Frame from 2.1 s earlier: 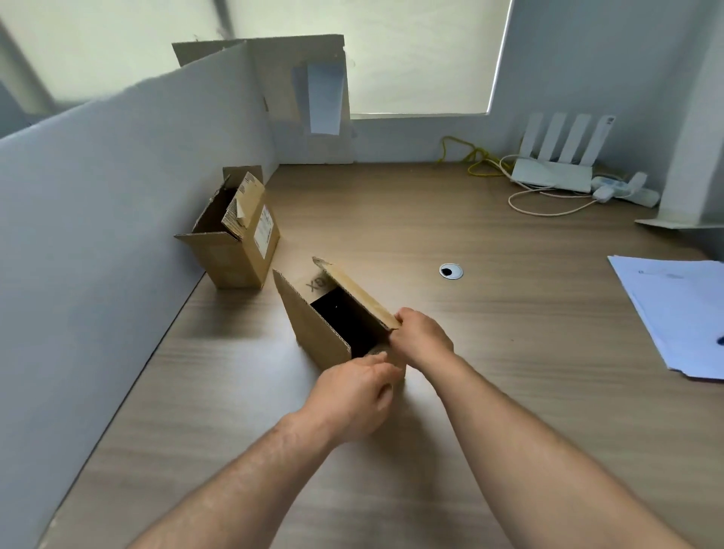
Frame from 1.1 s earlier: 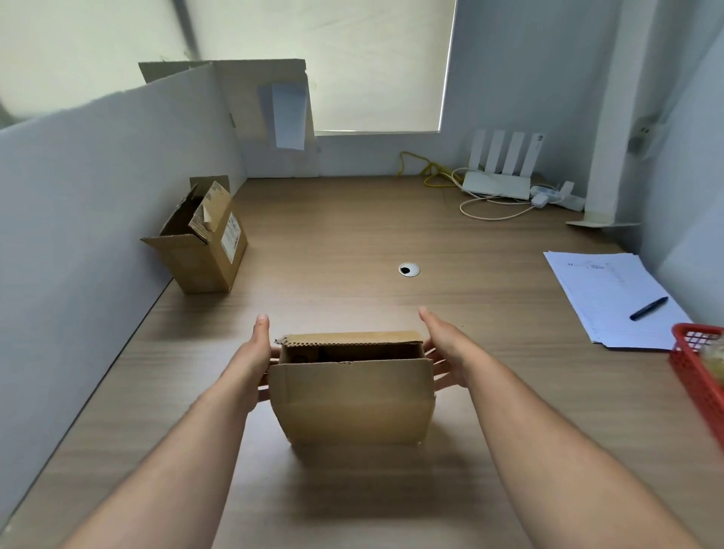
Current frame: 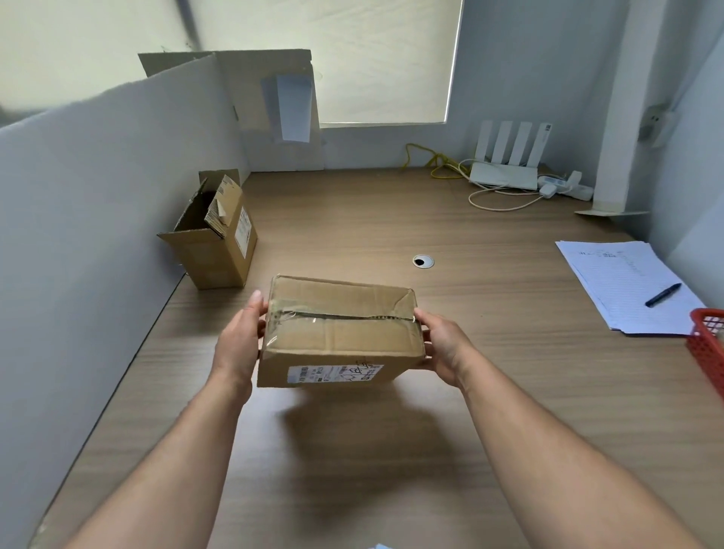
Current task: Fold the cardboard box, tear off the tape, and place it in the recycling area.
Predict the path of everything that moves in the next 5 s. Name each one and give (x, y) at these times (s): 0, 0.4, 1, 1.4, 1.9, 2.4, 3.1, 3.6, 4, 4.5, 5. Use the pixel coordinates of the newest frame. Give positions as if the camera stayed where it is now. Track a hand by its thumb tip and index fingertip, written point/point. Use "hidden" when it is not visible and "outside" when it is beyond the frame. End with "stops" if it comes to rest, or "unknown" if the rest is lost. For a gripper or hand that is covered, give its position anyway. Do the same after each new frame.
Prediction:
brown cardboard box with shipping label: (339, 331) (325, 356) (350, 362) (348, 360) (346, 362) (347, 359) (347, 360) (349, 355) (349, 351) (350, 340) (350, 338)
strip of clear packing tape: (334, 316) (342, 326) (380, 348) (380, 347) (376, 348) (379, 346) (396, 336) (392, 326) (393, 323) (399, 286) (400, 293)
left hand: (260, 293)/(279, 304) (322, 313)/(317, 291) (367, 325)/(369, 302) (364, 323)/(369, 300) (358, 323)/(362, 298) (365, 321)/(364, 295) (375, 308)/(343, 284) (400, 334)/(367, 282) (396, 367)/(375, 279) (397, 324)/(367, 260) (388, 319)/(365, 256)
right hand: (412, 312)/(404, 323) (388, 386)/(383, 404) (402, 313)/(379, 296) (401, 309)/(387, 311) (389, 307)/(372, 298) (386, 298)/(396, 301) (404, 288)/(404, 295) (404, 301)/(389, 295) (401, 283)/(400, 289) (422, 291)/(421, 276) (403, 299)/(416, 284)

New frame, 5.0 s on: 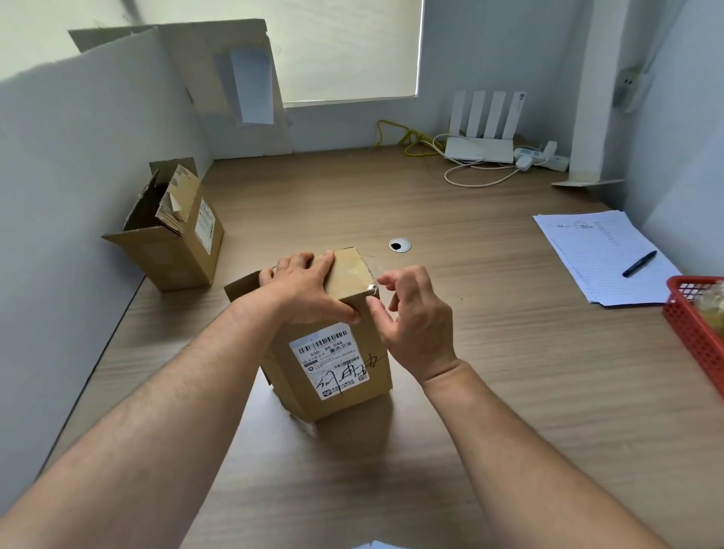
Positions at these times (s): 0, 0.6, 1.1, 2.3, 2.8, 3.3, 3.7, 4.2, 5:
brown cardboard box with shipping label: (320, 336) (316, 347) (318, 346) (313, 350) (321, 328) (331, 339) (314, 359) (319, 365) (331, 361)
strip of clear packing tape: (368, 285) (367, 297) (371, 294) (370, 296) (353, 269) (294, 323) (281, 357) (278, 354) (315, 343)
left hand: (359, 313)/(332, 246) (353, 364)/(335, 269) (364, 359)/(343, 268) (354, 364)/(324, 271) (354, 347)/(305, 246) (333, 398)/(240, 299) (289, 425)/(242, 363) (290, 407)/(248, 353) (312, 387)/(242, 316)
right hand: (372, 292)/(384, 275) (383, 268)/(386, 272) (376, 269)/(396, 269) (380, 292)/(371, 295) (351, 264)/(351, 272) (300, 312)/(296, 319) (275, 352)/(277, 342) (258, 355)/(285, 323) (329, 324)/(319, 319)

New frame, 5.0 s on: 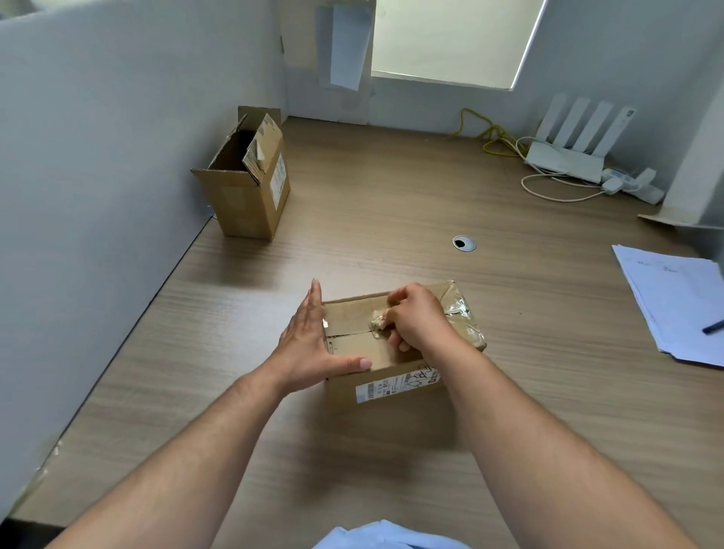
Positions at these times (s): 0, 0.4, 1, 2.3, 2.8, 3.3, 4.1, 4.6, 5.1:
brown cardboard box with shipping label: (396, 345) (403, 346) (375, 315) (384, 320) (392, 337) (388, 370) (388, 368) (380, 368) (387, 370)
strip of clear packing tape: (380, 323) (389, 325) (434, 300) (387, 300) (401, 297) (377, 353) (389, 343) (415, 332) (425, 329)
left hand: (376, 366)/(315, 279) (368, 394)/(329, 303) (383, 357)/(368, 257) (367, 374)/(323, 265) (362, 396)/(314, 287) (338, 436)/(296, 324) (395, 399)/(356, 298) (380, 394)/(359, 294) (385, 406)/(363, 297)
right hand: (399, 308)/(389, 300) (392, 308)/(429, 281) (443, 283)/(428, 294) (418, 292)/(415, 294) (392, 293)/(403, 302) (375, 327)/(382, 319) (395, 324)/(403, 320) (426, 315)/(429, 309) (415, 325)/(437, 309)

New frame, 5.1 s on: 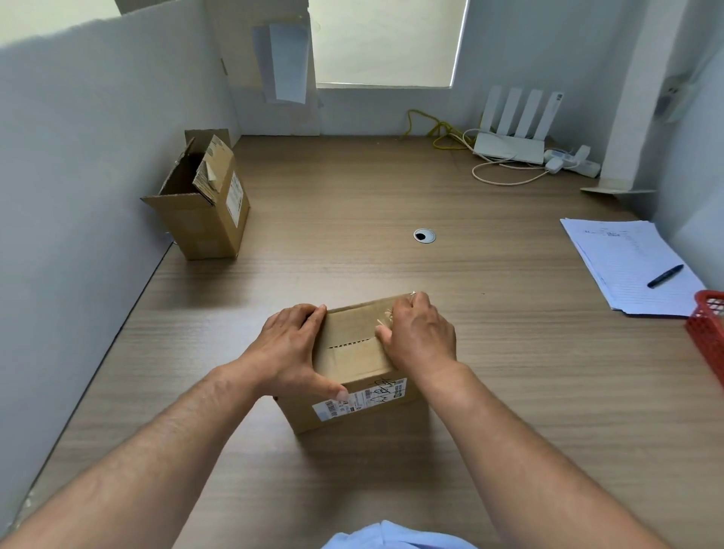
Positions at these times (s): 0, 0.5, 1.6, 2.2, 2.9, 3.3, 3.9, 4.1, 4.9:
brown cardboard box with shipping label: (354, 363) (358, 364) (342, 364) (324, 370) (315, 368) (322, 359) (327, 372) stops
strip of clear packing tape: (387, 319) (411, 321) (420, 336) (410, 369) (391, 330) (389, 301) (385, 293) (385, 294) (398, 316)
left hand: (352, 396)/(325, 298) (352, 398)/(330, 306) (386, 394)/(371, 295) (356, 421)/(364, 309) (348, 384)/(338, 294) (355, 348)/(335, 287) (360, 337)/(341, 298) (357, 334)/(343, 296) (359, 384)/(356, 307)
right hand: (376, 317)/(396, 299) (410, 292)/(420, 311) (420, 323)/(427, 323) (412, 327)/(395, 325) (401, 324)/(403, 326) (408, 321)/(414, 284) (400, 312)/(402, 310) (405, 304)/(404, 310) (401, 305)/(400, 292)

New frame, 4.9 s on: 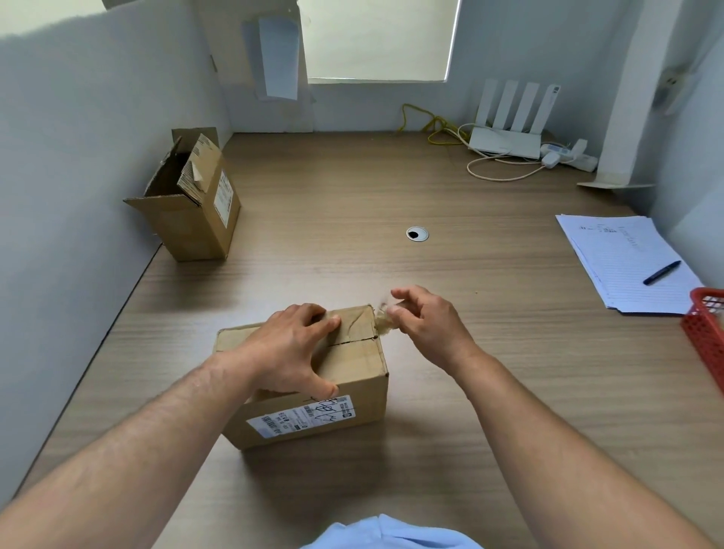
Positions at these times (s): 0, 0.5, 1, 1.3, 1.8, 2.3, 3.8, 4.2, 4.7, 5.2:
brown cardboard box with shipping label: (305, 377) (309, 378) (410, 371) (549, 364) (614, 356) (618, 356) (512, 385) (518, 368) (518, 355) (523, 355)
strip of clear packing tape: (385, 319) (396, 323) (517, 303) (682, 300) outside outside hidden hidden hidden hidden
left hand: (342, 391)/(342, 311) (351, 396)/(350, 311) (458, 391)/(442, 302) (603, 386)/(567, 299) (672, 375)/(620, 293) (678, 376)/(624, 293) (491, 400)/(415, 323) (495, 396)/(444, 331) (466, 327)/(466, 340) (534, 409)/(433, 320)
right hand: (388, 308)/(387, 295) (406, 320)/(398, 320) (534, 297)/(547, 280) (693, 298)/(701, 296) outside outside (566, 360)/(565, 314) (573, 307)/(570, 319) (576, 293)/(570, 297) (562, 287)/(564, 308)

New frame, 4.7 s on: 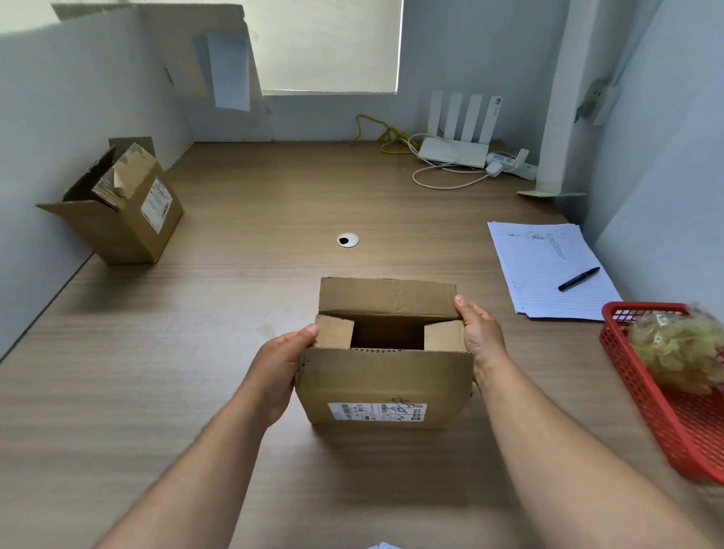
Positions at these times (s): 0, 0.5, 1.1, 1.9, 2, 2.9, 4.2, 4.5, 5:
brown cardboard box with shipping label: (385, 355) (387, 356) (397, 339) (396, 340) (396, 340) (387, 355) (386, 373) (379, 382) (341, 321)
left hand: (322, 327)/(329, 340) (368, 407)/(306, 321) (380, 342)/(304, 298) (305, 291)/(323, 327) (299, 291)/(331, 335) (342, 344)/(327, 337) (314, 319)/(312, 313) (309, 339)/(312, 332) (282, 342)/(284, 347)
right hand: (451, 296)/(451, 300) (434, 290)/(444, 311) (476, 306)/(484, 334) (482, 286)/(459, 313) (487, 285)/(460, 313) (449, 343)/(449, 326) (445, 351)/(435, 333) (439, 332)/(452, 326) (449, 314)/(473, 309)

